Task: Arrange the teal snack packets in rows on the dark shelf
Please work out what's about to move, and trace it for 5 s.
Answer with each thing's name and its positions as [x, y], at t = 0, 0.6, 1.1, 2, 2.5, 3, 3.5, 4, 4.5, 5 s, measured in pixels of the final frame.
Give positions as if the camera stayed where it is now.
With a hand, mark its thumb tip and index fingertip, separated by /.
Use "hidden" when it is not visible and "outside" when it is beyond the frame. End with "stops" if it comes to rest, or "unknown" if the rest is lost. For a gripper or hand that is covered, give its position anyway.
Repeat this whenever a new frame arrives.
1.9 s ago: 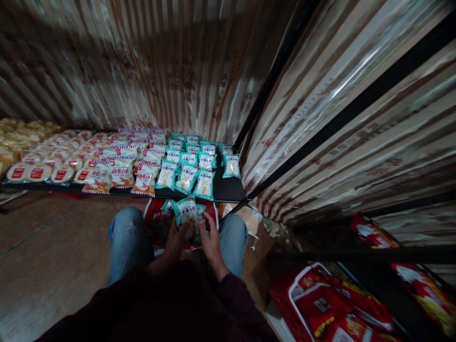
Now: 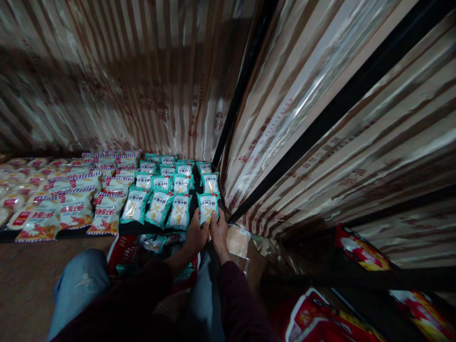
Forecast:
teal snack packet: [208, 209] [212, 202] [212, 200] [212, 200] [207, 197] [205, 204] [206, 208] [206, 208] [204, 211] [205, 212]
left hand: [207, 222]/[201, 208] [212, 213]/[206, 201] [214, 208]/[209, 201] [211, 204]/[208, 199] [204, 201]/[198, 196] [205, 204]/[197, 194] [206, 208]/[199, 192] [207, 202]/[200, 191] [205, 197]/[201, 187] [204, 196]/[203, 188]
right hand: [215, 211]/[215, 207] [219, 205]/[219, 199] [215, 207]/[219, 197] [211, 201]/[219, 193] [212, 198]/[216, 191] [216, 188]/[218, 184] [210, 183]/[214, 178] [208, 170]/[212, 170] [205, 170]/[208, 170] [206, 173]/[207, 171]

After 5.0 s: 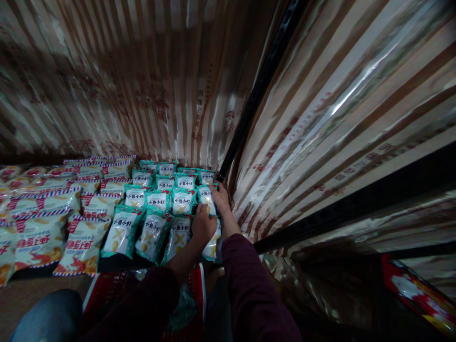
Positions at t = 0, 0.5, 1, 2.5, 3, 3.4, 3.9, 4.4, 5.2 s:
teal snack packet: [212, 239] [212, 241] [215, 233] [209, 228] stops
left hand: [210, 217]/[208, 205] [212, 215]/[209, 202] [220, 241]/[219, 220] [171, 201]/[171, 191] [143, 184]/[144, 176] [142, 196]/[145, 186] [147, 196]/[149, 185] [156, 200]/[151, 185] [154, 199]/[148, 185]
right hand: [212, 185]/[213, 182] [216, 181]/[220, 178] [213, 184]/[219, 181] [186, 181]/[187, 171] [154, 173]/[150, 171] [151, 172]/[148, 172] [156, 162]/[155, 162] [156, 163]/[156, 164] [146, 159]/[148, 157]

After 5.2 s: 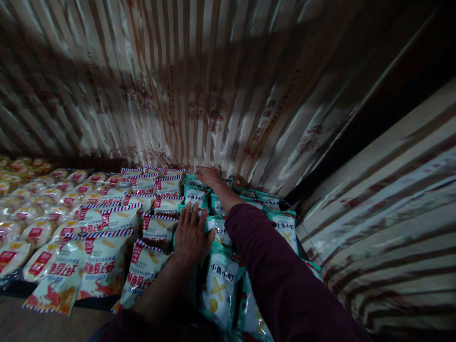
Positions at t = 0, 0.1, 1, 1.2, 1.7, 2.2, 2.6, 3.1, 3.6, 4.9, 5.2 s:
teal snack packet: [220, 286] [220, 286] [222, 275] [223, 276] [221, 271] [222, 275] [224, 278] [225, 279] [225, 279] [219, 280] [219, 280]
left hand: [213, 229]/[206, 210] [212, 229]/[206, 210] [234, 306]/[234, 276] [228, 299]/[233, 277] [227, 277]/[225, 252] [233, 267]/[230, 239] [236, 267]/[233, 243] [233, 262]/[230, 241] [233, 261]/[229, 242] [227, 257]/[225, 240] [227, 257]/[225, 241]
right hand: [196, 176]/[197, 172] [200, 173]/[200, 168] [249, 271]/[243, 248] [241, 278]/[237, 255] [235, 249]/[231, 232] [222, 231]/[229, 216] [223, 221]/[232, 209] [223, 214]/[230, 205] [221, 205]/[232, 194] [218, 198]/[225, 190] [216, 198]/[223, 190]

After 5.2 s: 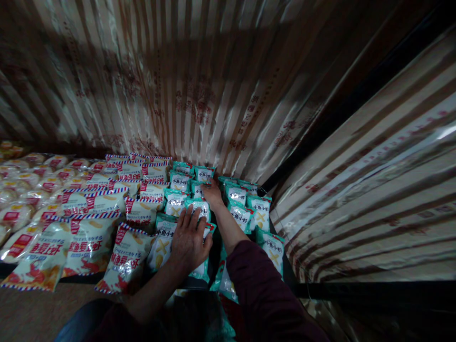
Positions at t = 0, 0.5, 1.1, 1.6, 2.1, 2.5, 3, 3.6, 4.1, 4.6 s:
teal snack packet: [227, 278] [227, 278] [227, 278] [227, 278] [227, 278] [227, 278] [227, 278] [227, 278] [229, 270] [229, 261]
left hand: [209, 232]/[208, 219] [212, 234]/[208, 215] [204, 251]/[205, 230] [175, 304]/[176, 279] [174, 301]/[176, 276] [134, 291]/[127, 267] [129, 275]/[122, 258] [132, 273]/[123, 254] [210, 338]/[226, 317] [236, 301]/[242, 276]
right hand: [202, 185]/[209, 178] [202, 184]/[210, 177] [225, 206]/[225, 191] [198, 280]/[195, 257] [195, 271]/[193, 250] [169, 279]/[160, 259] [165, 273]/[155, 257] [166, 279]/[156, 262] [244, 272]/[250, 250] [240, 261]/[240, 242]

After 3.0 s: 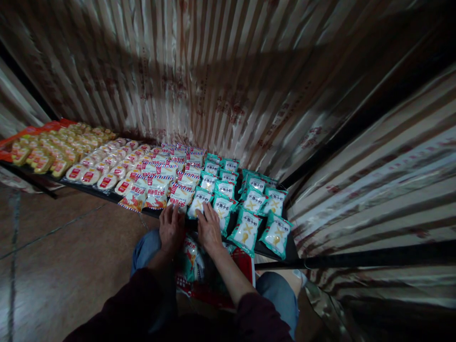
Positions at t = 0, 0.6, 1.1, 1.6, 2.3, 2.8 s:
left hand: [181, 216]/[179, 205] [183, 216]/[179, 203] [229, 258]/[241, 246] [248, 248]/[254, 231] [255, 234]/[259, 219] [254, 231]/[257, 217]
right hand: [201, 222]/[196, 211] [203, 223]/[198, 212] [257, 232]/[263, 221] [254, 227]/[256, 216] unknown

